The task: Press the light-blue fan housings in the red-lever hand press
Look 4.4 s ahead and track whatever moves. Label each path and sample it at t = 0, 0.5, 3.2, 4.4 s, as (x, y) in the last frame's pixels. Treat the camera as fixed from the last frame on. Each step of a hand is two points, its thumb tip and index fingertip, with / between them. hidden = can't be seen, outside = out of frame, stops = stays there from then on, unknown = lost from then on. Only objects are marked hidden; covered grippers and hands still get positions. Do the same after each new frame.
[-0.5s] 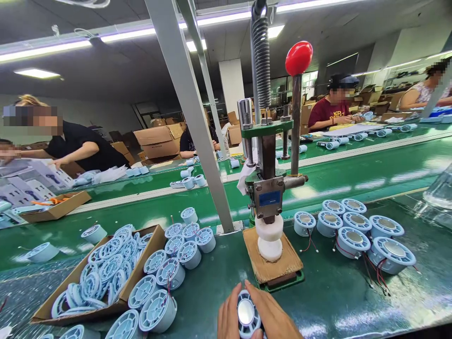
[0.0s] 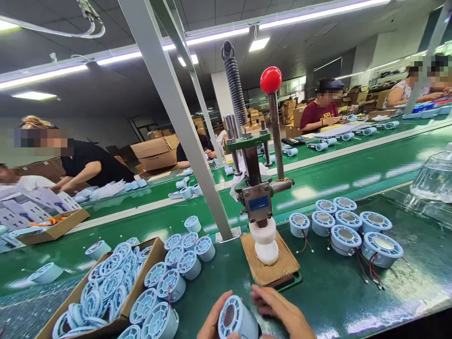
press lever with red knob: (270, 80) (270, 79) (269, 90) (269, 90)
light-blue fan housing: (239, 310) (230, 299) hidden (332, 268)
right hand: (262, 336)/(250, 292) (264, 60)/(251, 82) unknown

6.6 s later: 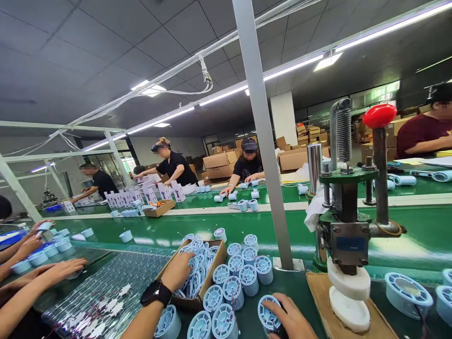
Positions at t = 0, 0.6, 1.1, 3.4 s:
left hand: (198, 260)/(197, 255) (193, 257)/(190, 256) (194, 250)/(191, 253) (229, 271)/(243, 264)
right hand: (281, 335)/(261, 305) (274, 333)/(265, 310) (274, 330)/(266, 308) (247, 249)/(247, 242)

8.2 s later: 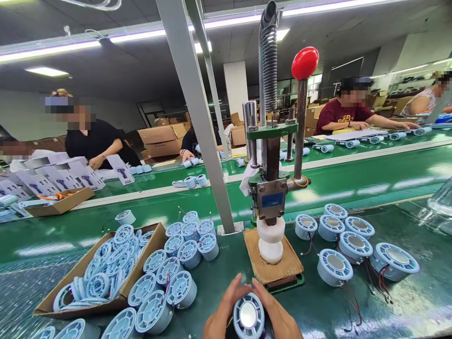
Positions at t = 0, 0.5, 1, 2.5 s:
press lever with red knob: (305, 63) (305, 63) (305, 63) (296, 69)
light-blue fan housing: (249, 317) hidden hidden (275, 264)

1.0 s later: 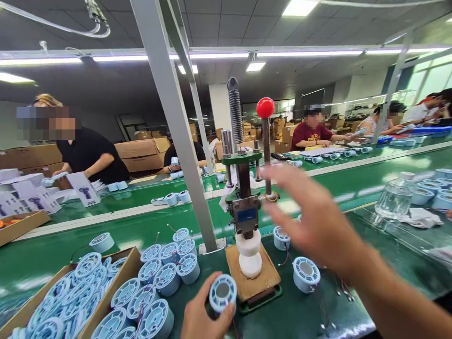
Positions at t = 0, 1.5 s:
right hand: (265, 203)/(255, 175) (255, 104)/(249, 111)

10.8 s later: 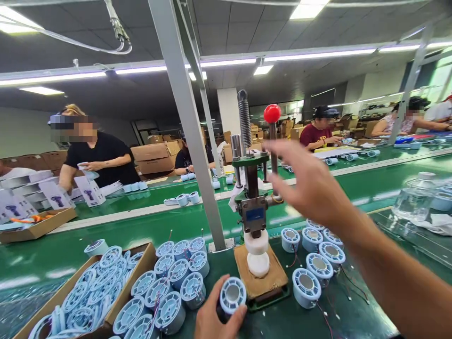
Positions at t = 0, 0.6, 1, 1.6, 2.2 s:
press lever with red knob: (272, 114) (269, 109) (274, 107) (348, 172) (268, 117)
light-blue fan housing: (232, 297) (258, 259) stops
left hand: (239, 305)/(230, 280) (266, 254)/(259, 238) (263, 262)/(243, 233) (264, 266)/(249, 241) (235, 272)/(233, 251)
right hand: (271, 175)/(259, 148) (262, 103)/(252, 111) (272, 101)/(258, 105) (334, 178)/(316, 160) (256, 256)/(267, 228)

